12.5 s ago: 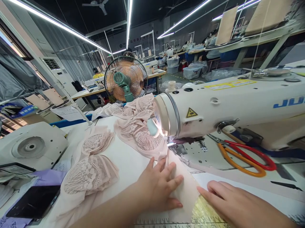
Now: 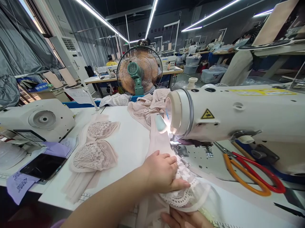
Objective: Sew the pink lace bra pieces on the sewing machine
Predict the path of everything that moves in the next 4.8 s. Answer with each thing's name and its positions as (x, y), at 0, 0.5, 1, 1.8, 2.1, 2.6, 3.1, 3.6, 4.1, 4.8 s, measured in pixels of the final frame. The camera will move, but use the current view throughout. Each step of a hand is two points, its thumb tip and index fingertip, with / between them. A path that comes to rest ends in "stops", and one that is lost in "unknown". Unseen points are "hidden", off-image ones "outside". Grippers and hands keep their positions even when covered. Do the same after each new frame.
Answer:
pink lace bra piece: (167, 181) (163, 179) (156, 178) (154, 175) (154, 173) (153, 173) (153, 172) (152, 171) (152, 169) (158, 162)
left hand: (188, 187)/(178, 167) (182, 177)/(174, 159) (162, 167)/(170, 160) (166, 170)/(172, 173) (171, 171)/(169, 170) (166, 160)/(169, 161) (164, 155)/(169, 156) (161, 150)/(166, 150) (173, 173)/(168, 170) (162, 158)/(165, 157)

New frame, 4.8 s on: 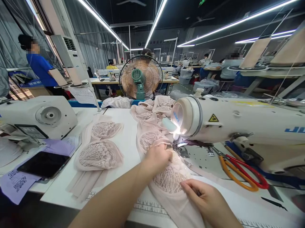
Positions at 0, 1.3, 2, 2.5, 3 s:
pink lace bra piece: (163, 162) (162, 160) (164, 159) (166, 154) (165, 151)
left hand: (167, 159)/(168, 158) (164, 156)/(163, 153) (179, 185)/(168, 157) (165, 168)/(163, 147) (161, 156)/(159, 139)

